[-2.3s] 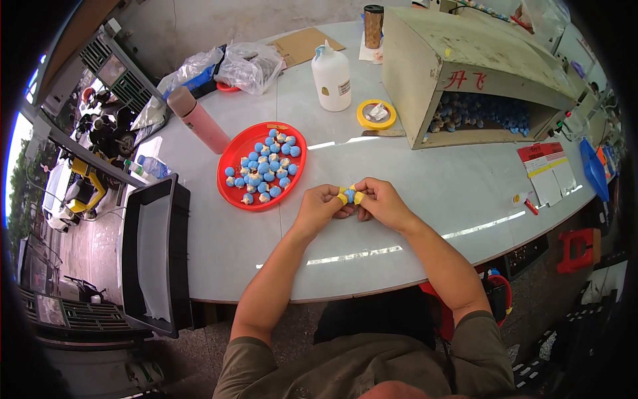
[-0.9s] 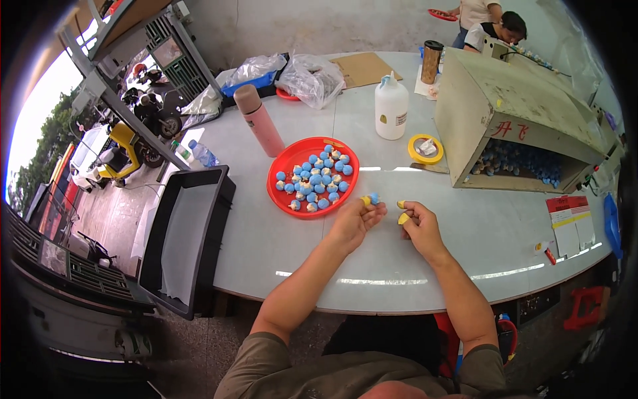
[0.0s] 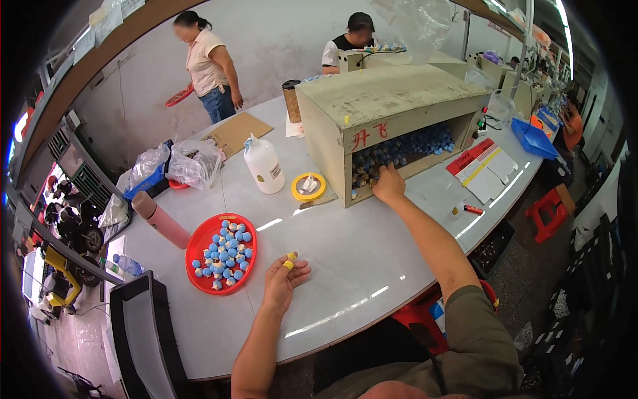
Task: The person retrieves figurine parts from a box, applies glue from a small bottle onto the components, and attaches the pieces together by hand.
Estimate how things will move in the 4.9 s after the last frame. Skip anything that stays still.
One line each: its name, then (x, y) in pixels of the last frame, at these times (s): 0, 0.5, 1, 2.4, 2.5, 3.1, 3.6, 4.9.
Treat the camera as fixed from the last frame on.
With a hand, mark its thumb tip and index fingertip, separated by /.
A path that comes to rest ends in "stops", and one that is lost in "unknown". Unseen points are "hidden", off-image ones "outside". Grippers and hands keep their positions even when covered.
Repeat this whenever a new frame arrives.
blue and cream figurine face piece: hidden (332, 232) (298, 262) (319, 277) (321, 278) (321, 278) (318, 275) (313, 273)
small glue bottle: (459, 208) (459, 208) (459, 208) (337, 271) (337, 271) (334, 274) (335, 279) (354, 245)
left hand: (288, 260)/(296, 254) (306, 266)/(295, 253) (304, 263)/(297, 254) (319, 278)/(322, 273) (320, 280)/(323, 273) (321, 279)/(325, 274) (317, 276)/(321, 272) (312, 274)/(315, 269)
right hand: (377, 183)/(382, 172) (335, 226)/(336, 227) (331, 258)/(334, 252) (335, 271)/(332, 262) (336, 271)/(333, 263) (333, 278)/(331, 268) (332, 282)/(331, 272) (353, 255)/(354, 241)

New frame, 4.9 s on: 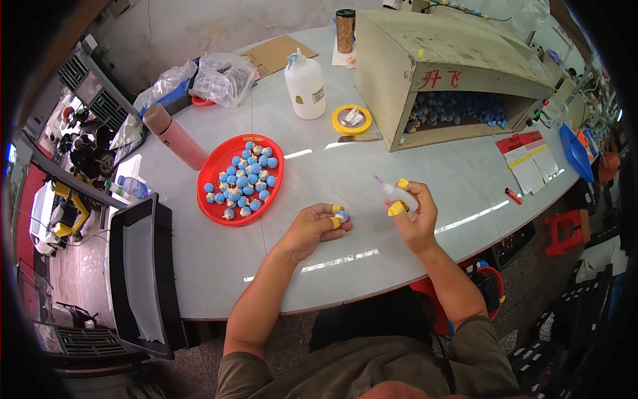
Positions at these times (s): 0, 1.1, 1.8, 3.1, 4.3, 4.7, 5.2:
blue and cream figurine face piece: (342, 216) (333, 214) (333, 218) (340, 209) (343, 209) (343, 208) (332, 202)
blue figurine cap piece: hidden hidden hidden (422, 155) (353, 207) (357, 212) (375, 204)
small glue bottle: (400, 197) (519, 203) stops
left hand: (341, 217)/(344, 212) (332, 217)/(331, 210) (335, 222)/(334, 213) (341, 211)/(340, 203) (350, 211)/(345, 203) (347, 209)/(342, 204) (334, 200)/(331, 199)
right hand: (394, 207)/(399, 191) (478, 135)/(479, 126) (452, 110)/(452, 102) (428, 153)/(424, 143) (361, 200)/(354, 185) (355, 199)/(348, 189) (373, 186)/(366, 183)

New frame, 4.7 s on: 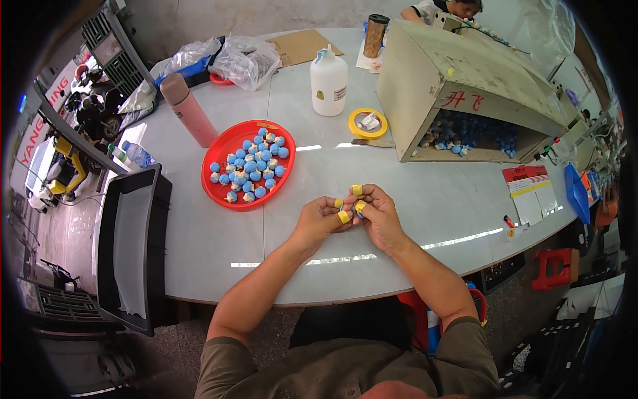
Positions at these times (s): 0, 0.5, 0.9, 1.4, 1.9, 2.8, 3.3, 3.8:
blue and cream figurine face piece: (346, 208) (336, 201) (332, 198) (342, 205) (347, 209) (352, 209) (353, 212) (351, 207)
blue figurine cap piece: (360, 214) (377, 209) (370, 197) (351, 202) (354, 208) (358, 209) (356, 211) (355, 205)
left hand: (350, 211)/(346, 205) (338, 200)/(335, 198) (334, 197)/(332, 196) (343, 202)/(347, 201) (343, 206)/(351, 201) (346, 209)/(352, 204) (350, 210)/(353, 206) (346, 205)/(350, 200)
right hand: (359, 201)/(354, 191) (378, 192)/(372, 187) (373, 196)/(367, 187) (353, 204)/(346, 191) (360, 207)/(348, 198) (364, 217)/(361, 177) (362, 211)/(369, 168) (362, 212)/(363, 199)

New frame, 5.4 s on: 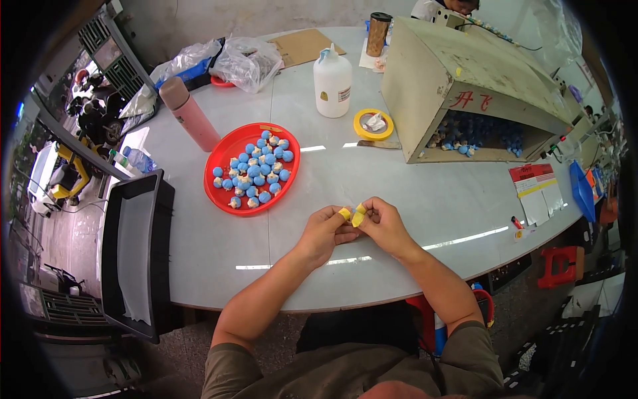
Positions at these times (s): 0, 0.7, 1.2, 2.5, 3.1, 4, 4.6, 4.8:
left hand: (348, 207)/(354, 213) (349, 212)/(352, 217) (350, 213)/(353, 218) (349, 213)/(352, 218) (342, 201)/(344, 200) (350, 213)/(351, 206) (349, 217)/(350, 210) (349, 215)/(348, 205)
right hand: (357, 215)/(361, 215) (360, 212)/(363, 222) (360, 212)/(365, 223) (360, 212)/(362, 222) (360, 206)/(358, 201) (365, 212)/(361, 207) (364, 216)/(361, 210) (364, 213)/(361, 204)

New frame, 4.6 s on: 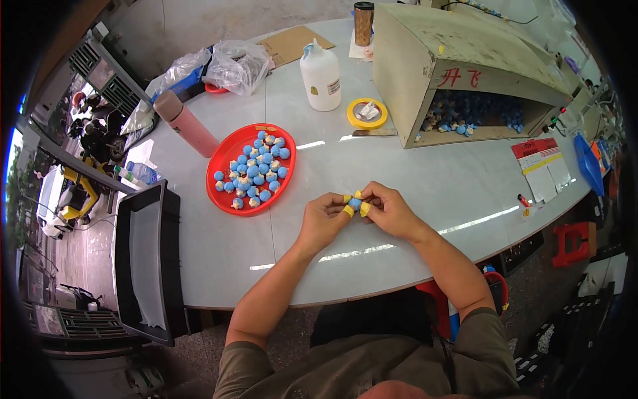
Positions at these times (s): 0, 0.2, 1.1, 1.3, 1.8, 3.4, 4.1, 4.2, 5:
small glue bottle: (530, 210) (530, 210) (530, 210) (530, 210) (530, 210) (530, 210) (530, 210) (530, 210) (519, 203)
left hand: (351, 209)/(351, 202) (350, 207)/(349, 197) (349, 209)/(350, 200) (349, 209)/(351, 201) (344, 203)/(349, 201) (274, 177)/(290, 167) (357, 212)/(351, 194) (356, 211)/(351, 194) (354, 212)/(355, 206)
right hand: (365, 207)/(361, 201) (365, 204)/(361, 195) (364, 206)/(360, 201) (364, 207)/(361, 202) (361, 204)/(356, 202) (464, 137)/(471, 125) (356, 200)/(354, 202) (356, 199)/(354, 202) (511, 197)/(517, 201)

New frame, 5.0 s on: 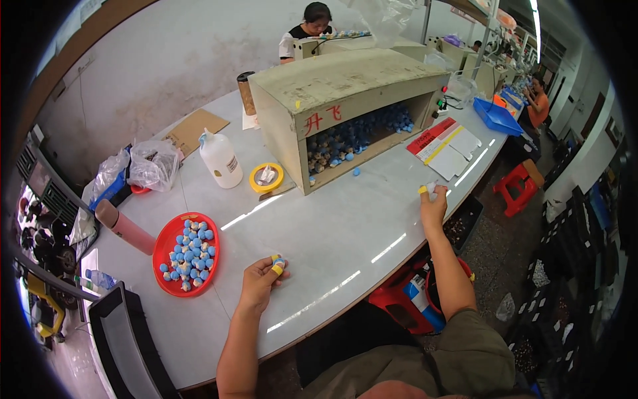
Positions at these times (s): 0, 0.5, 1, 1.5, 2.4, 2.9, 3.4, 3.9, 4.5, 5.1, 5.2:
small glue bottle: (433, 190) (306, 258) (308, 264) (307, 267) (306, 272) (305, 271) (344, 225) (431, 192) (420, 198) stops
blue and cream figurine face piece: (280, 263) (288, 267) (293, 272) (291, 271) (292, 269) (292, 269) (285, 266) (285, 266) (277, 258) (273, 257) (272, 255)
blue figurine cap piece: (356, 172) (356, 172) (356, 172) (356, 172) (356, 172) (356, 172) (356, 172) (356, 172) (320, 209) (277, 253) (277, 252)
left hand: (282, 263)/(282, 258) (290, 268)/(289, 261) (293, 271)/(297, 267) (290, 269)/(294, 267) (291, 268)/(295, 267) (290, 268)/(295, 266) (282, 265)/(285, 262) (281, 266)/(283, 261) (276, 259)/(275, 255) stops
right hand: (424, 188)/(431, 189) (307, 261)/(301, 250) (310, 267)/(306, 258) (306, 273)/(304, 263) (306, 275)/(306, 266) (306, 276)/(304, 265) (346, 229)/(347, 215) (426, 192)/(438, 183) (365, 172)/(359, 165) (283, 252)/(276, 245) (284, 253)/(277, 245)

